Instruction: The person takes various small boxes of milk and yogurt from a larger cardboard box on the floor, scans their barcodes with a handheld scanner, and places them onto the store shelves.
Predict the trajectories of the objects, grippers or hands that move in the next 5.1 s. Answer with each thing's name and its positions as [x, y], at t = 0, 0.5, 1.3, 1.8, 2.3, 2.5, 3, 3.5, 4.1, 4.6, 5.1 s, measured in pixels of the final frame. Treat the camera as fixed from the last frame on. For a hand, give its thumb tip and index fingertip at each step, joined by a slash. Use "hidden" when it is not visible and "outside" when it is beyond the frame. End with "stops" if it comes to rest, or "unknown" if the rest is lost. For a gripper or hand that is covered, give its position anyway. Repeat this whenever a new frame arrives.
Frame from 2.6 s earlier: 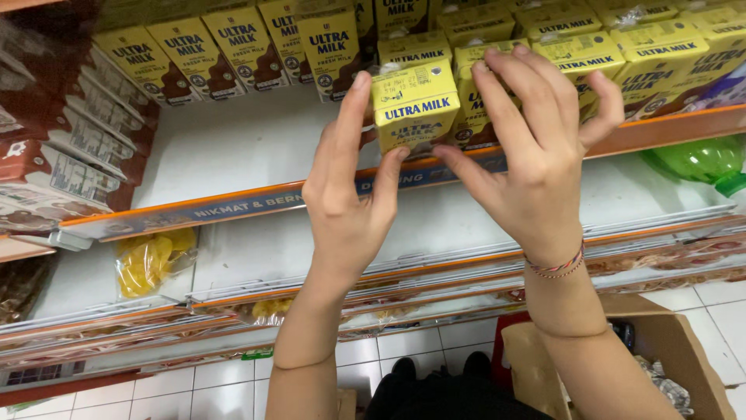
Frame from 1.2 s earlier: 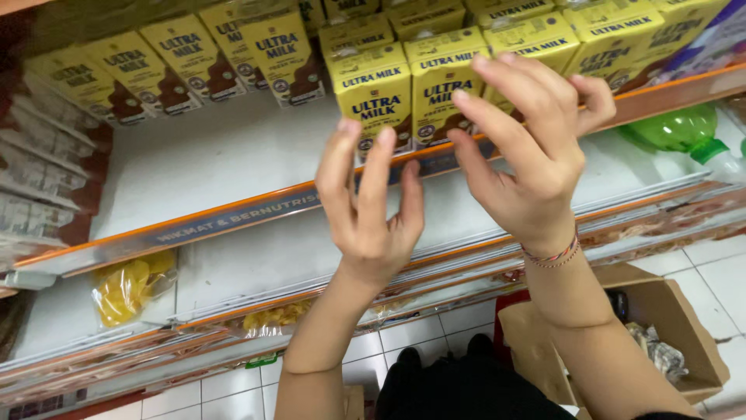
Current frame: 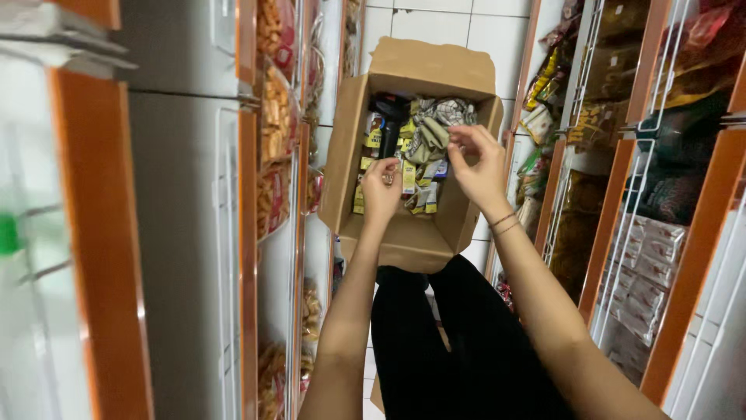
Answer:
yellow Ultra Milk carton: [407, 177] [409, 170] [415, 216] outside outside outside hidden hidden hidden hidden hidden
left hand: [396, 171]/[395, 161] [419, 179]/[401, 166] [409, 237]/[386, 189] outside outside unknown
right hand: [451, 144]/[450, 131] [445, 150]/[443, 138] [424, 225]/[412, 196] outside outside outside unknown

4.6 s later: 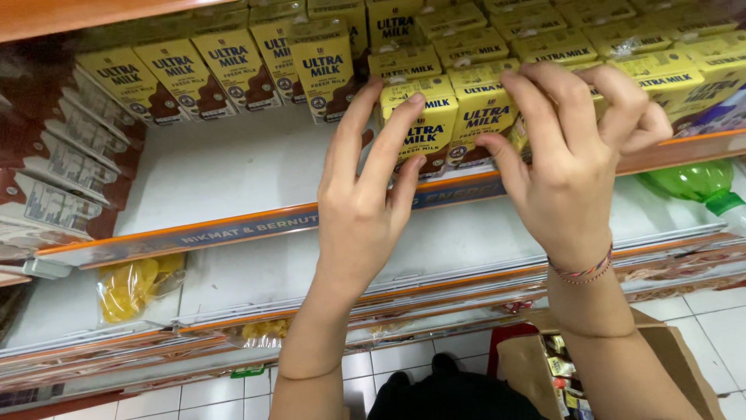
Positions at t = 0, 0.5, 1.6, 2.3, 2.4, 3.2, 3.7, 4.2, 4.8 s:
yellow Ultra Milk carton: [483, 111] [484, 113] hidden hidden hidden hidden hidden hidden [472, 80]
yellow Ultra Milk carton: hidden hidden hidden [582, 344] [582, 344] [589, 349] [658, 362] outside [713, 238]
left hand: [417, 156]/[411, 110] [429, 159]/[416, 108] [704, 370]/[725, 361] [571, 347]/[566, 343] [565, 347]/[564, 348] [596, 357]/[583, 344] [671, 368]/[680, 348] outside [674, 292]/[683, 216]
right hand: [487, 152]/[513, 94] [485, 160]/[510, 96] outside [666, 407]/[676, 404] [655, 402]/[664, 398] [637, 379]/[646, 369] [656, 375]/[676, 360] outside [707, 273]/outside

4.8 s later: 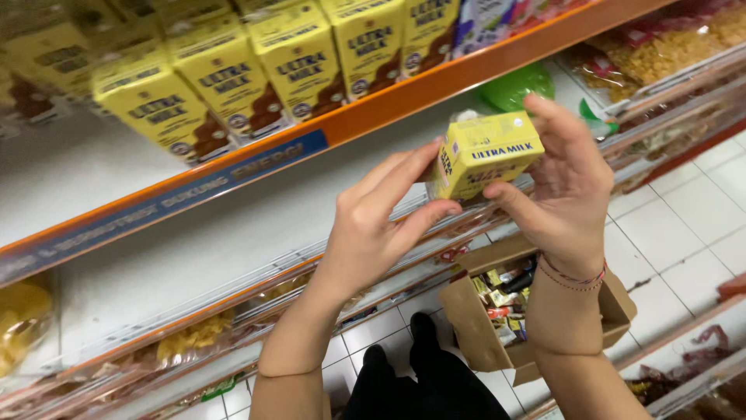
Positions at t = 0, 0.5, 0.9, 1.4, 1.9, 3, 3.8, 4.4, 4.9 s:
yellow Ultra Milk carton: [486, 155] [256, 117] [256, 79] [243, 77] [238, 82] [248, 81] hidden hidden hidden
left hand: [456, 211]/[436, 141] [198, 130]/[114, 55] [199, 130]/[137, 69] [196, 133]/[138, 69] [191, 133]/[124, 71] [206, 133]/[173, 84] [549, 277]/[559, 272] [493, 290]/[492, 286] [491, 289]/[488, 287]
right hand: [484, 187]/[526, 108] [261, 146]/[253, 99] [269, 115]/[251, 54] [254, 113]/[243, 41] [251, 115]/[232, 64] [271, 120]/[256, 57] [591, 296]/[598, 287] [569, 309]/[574, 302] [554, 311]/[560, 304]

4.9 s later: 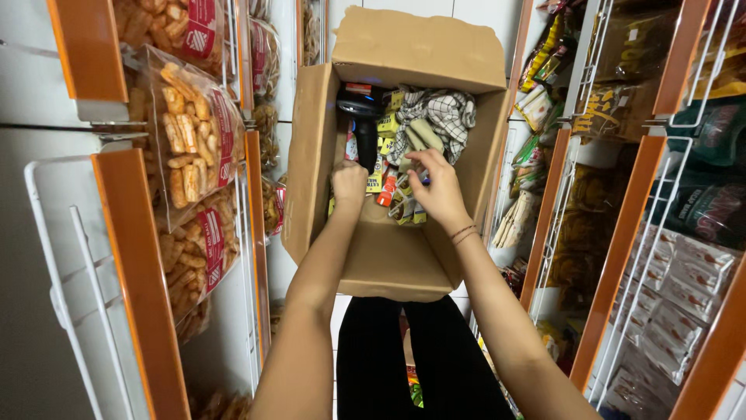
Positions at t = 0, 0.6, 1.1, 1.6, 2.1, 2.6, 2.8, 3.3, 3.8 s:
yellow Ultra Milk carton: hidden [466, 162] [497, 195] [487, 252] outside outside outside hidden hidden
pale green cloth: [420, 142] [419, 140] [412, 143] [437, 319] outside outside hidden outside hidden
left hand: [350, 170]/[346, 170] [416, 144]/[414, 128] [409, 152]/[403, 139] [524, 405]/[528, 385] outside unknown
right hand: [412, 173]/[409, 158] [437, 176]/[452, 155] [504, 192]/[491, 178] [451, 308]/[418, 256] outside outside outside unknown

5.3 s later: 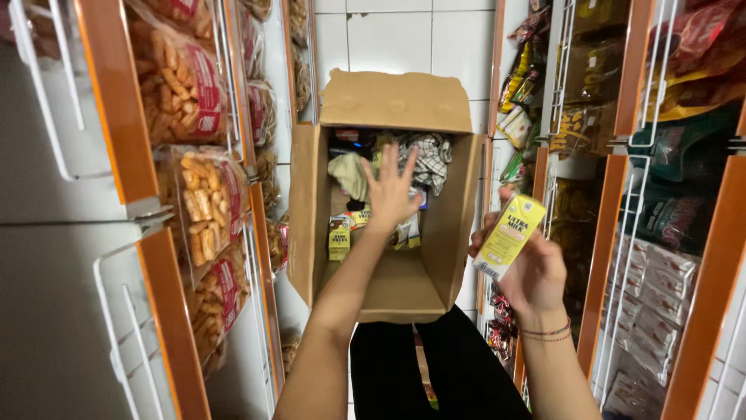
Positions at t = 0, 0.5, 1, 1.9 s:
yellow Ultra Milk carton: [509, 237] [522, 237] [520, 288] outside
black and white checkered cloth: [427, 160] [432, 156] [514, 376] hidden
left hand: [418, 192]/[407, 145] [420, 161]/[422, 144] [508, 358]/[494, 327] outside
right hand: [540, 240]/[503, 198] [526, 237]/[513, 204] [487, 304]/[465, 251] outside

